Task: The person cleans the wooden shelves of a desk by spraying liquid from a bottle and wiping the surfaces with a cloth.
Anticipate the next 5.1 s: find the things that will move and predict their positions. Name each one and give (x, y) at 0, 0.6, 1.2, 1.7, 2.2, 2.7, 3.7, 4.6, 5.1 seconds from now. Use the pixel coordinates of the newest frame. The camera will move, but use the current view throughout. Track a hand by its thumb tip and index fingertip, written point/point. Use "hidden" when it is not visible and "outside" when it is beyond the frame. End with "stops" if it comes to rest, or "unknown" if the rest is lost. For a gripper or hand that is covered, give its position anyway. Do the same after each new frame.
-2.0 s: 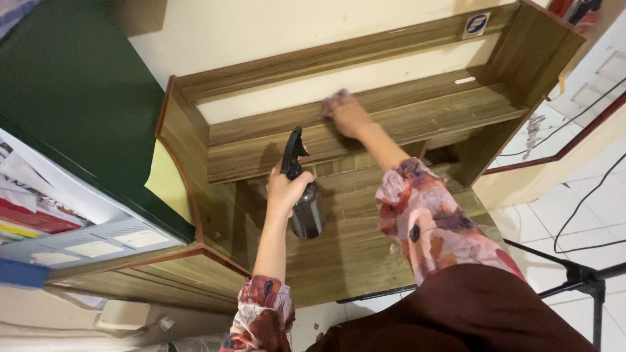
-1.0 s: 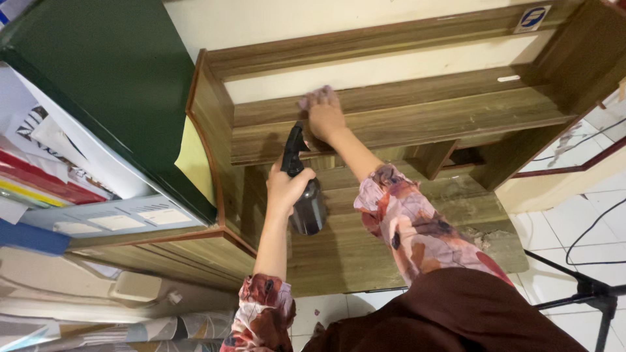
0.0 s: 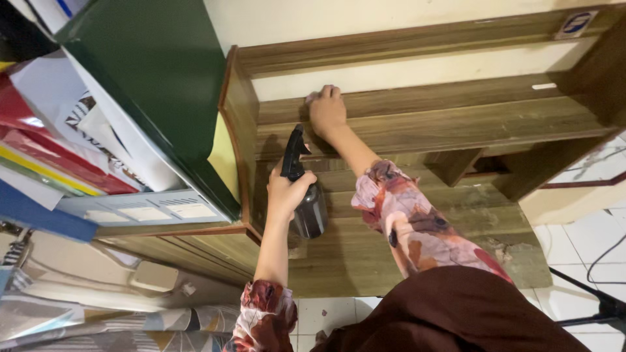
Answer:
black spray bottle: (304, 189) (275, 198) (270, 204) (276, 207) (282, 215) (290, 215) (324, 206) (362, 201) (377, 200)
small mauve cloth: (316, 98) (260, 120) (277, 102) (272, 134) (303, 111) (354, 134) (410, 106) (416, 105) (495, 117)
left hand: (311, 177)/(304, 151) (280, 185)/(270, 158) (276, 189)/(263, 162) (281, 192)/(271, 169) (286, 201)/(278, 173) (295, 201)/(288, 172) (333, 194)/(326, 163) (371, 191)/(367, 160) (385, 188)/(383, 158)
right hand: (315, 105)/(316, 96) (268, 139)/(253, 127) (274, 111)/(276, 104) (289, 163)/(269, 152) (302, 129)/(302, 124) (368, 138)/(348, 146) (412, 115)/(396, 108) (420, 121)/(401, 113) (498, 129)/(476, 121)

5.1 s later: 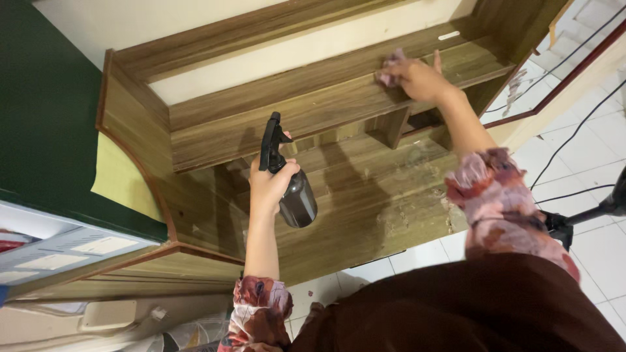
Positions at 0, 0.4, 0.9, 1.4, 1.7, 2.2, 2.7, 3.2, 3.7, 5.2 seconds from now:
black spray bottle: (290, 179) (300, 168) (321, 156) (351, 142) (360, 138) (372, 134) (383, 133) (391, 129) (382, 133) (349, 140)
small mauve cloth: (391, 68) (314, 85) (425, 37) (429, 55) (408, 38) (489, 44) (495, 35) (500, 33) (493, 25) (402, 50)
left hand: (294, 166)/(286, 136) (307, 157)/(298, 127) (328, 148)/(321, 118) (360, 130)/(357, 100) (370, 127)/(366, 98) (382, 124)/(382, 94) (393, 125)/(392, 93) (404, 121)/(404, 90) (394, 126)/(391, 96) (360, 130)/(354, 98)
right hand: (396, 79)/(376, 76) (326, 100)/(311, 102) (416, 49)/(408, 40) (426, 69)/(419, 61) (395, 52)/(394, 48) (479, 56)/(486, 46) (488, 48)/(485, 35) (493, 46)/(492, 36) (486, 34)/(484, 27) (399, 66)/(394, 48)

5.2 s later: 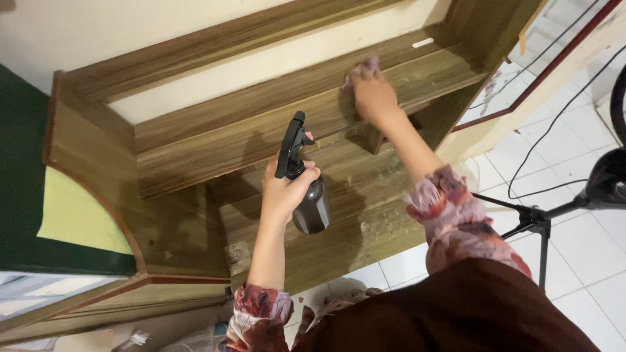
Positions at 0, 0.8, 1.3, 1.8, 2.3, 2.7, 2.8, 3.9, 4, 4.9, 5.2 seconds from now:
black spray bottle: (304, 182) (271, 208) (248, 229) (230, 241) (191, 258) (172, 264) (170, 264) (148, 293) (146, 297) (141, 310) (136, 310)
small mauve cloth: (361, 74) (291, 118) (301, 127) (284, 133) (236, 133) (187, 170) (182, 159) (124, 205) (119, 193) (112, 170) (129, 162)
left hand: (315, 171)/(306, 137) (281, 196)/(268, 162) (256, 216)/(242, 184) (238, 227)/(222, 195) (198, 241)/(178, 212) (177, 248)/(157, 219) (175, 248)/(154, 221) (153, 275)/(132, 251) (151, 280)/(129, 255) (147, 292)/(122, 265) (142, 293)/(119, 265)
right hand: (359, 91)/(353, 73) (297, 136)/(285, 121) (310, 143)/(293, 125) (290, 149)/(275, 131) (243, 146)/(228, 134) (205, 182)/(183, 169) (195, 171)/(174, 160) (150, 224)/(120, 213) (138, 211)/(116, 197) (123, 187)/(106, 174) (137, 177)/(121, 157)

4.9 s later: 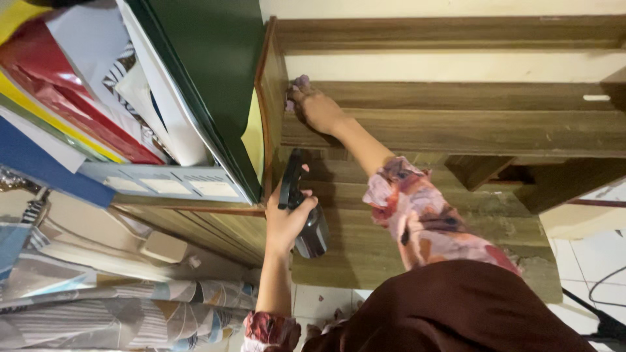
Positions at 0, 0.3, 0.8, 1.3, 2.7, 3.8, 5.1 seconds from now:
black spray bottle: (303, 211) (300, 210) (299, 211) (299, 210) (265, 225) (245, 263) (232, 289)
small mauve cloth: (297, 90) (308, 89) (286, 72) (273, 35) (255, 120) (237, 143) (240, 111)
left hand: (313, 199)/(303, 169) (310, 198)/(300, 168) (308, 201)/(298, 168) (310, 200)/(299, 168) (275, 207)/(262, 176) (254, 246)/(240, 219) (242, 273)/(231, 248)
right hand: (299, 108)/(290, 92) (308, 104)/(303, 83) (283, 76)/(282, 64) (270, 42)/(280, 25) (255, 122)/(257, 115) (237, 153)/(239, 147) (241, 124)/(241, 117)

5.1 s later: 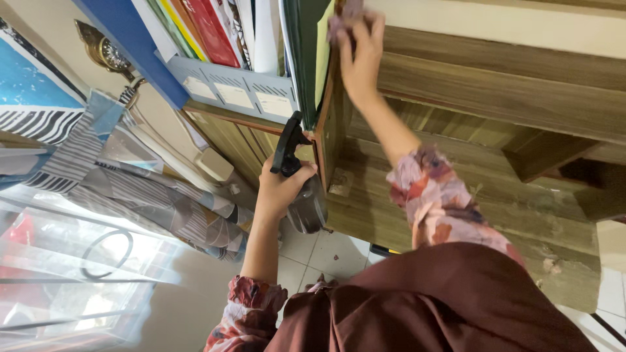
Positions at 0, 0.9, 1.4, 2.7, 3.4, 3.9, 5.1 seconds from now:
black spray bottle: (299, 180) (320, 176) (325, 173) (293, 191) (296, 192) (302, 188) (284, 197)
small mauve cloth: (344, 20) outside outside (325, 149) (329, 148) (329, 159) (313, 142)
left hand: (312, 168)/(305, 146) (335, 167)/(328, 135) (340, 163)/(334, 132) (306, 182)/(296, 155) (309, 185)/(298, 154) (315, 178)/(305, 148) (295, 186)/(285, 166)
right hand: (341, 33)/(342, 26) outside outside (328, 159)/(323, 154) (329, 158)/(326, 153) (330, 166)/(327, 160) (316, 159)/(315, 151)

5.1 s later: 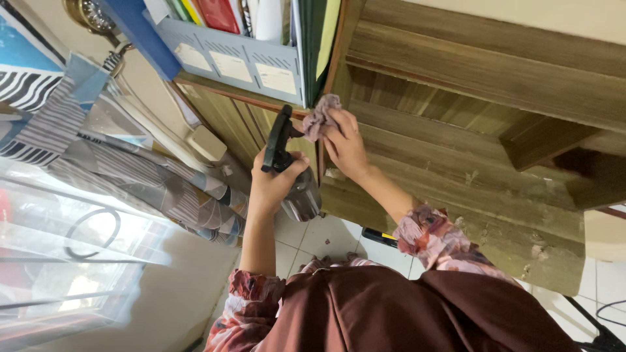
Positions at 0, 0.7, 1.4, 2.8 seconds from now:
black spray bottle: (291, 171) (245, 181) (184, 173) (171, 175)
small mauve cloth: (321, 117) (255, 116) (234, 114) (171, 106)
left hand: (304, 160)/(293, 139) (252, 171)/(245, 154) (192, 163)/(182, 136) (177, 166)/(166, 152)
right hand: (322, 135)/(323, 126) (261, 131)/(253, 116) (247, 129)/(233, 114) (196, 125)/(178, 110)

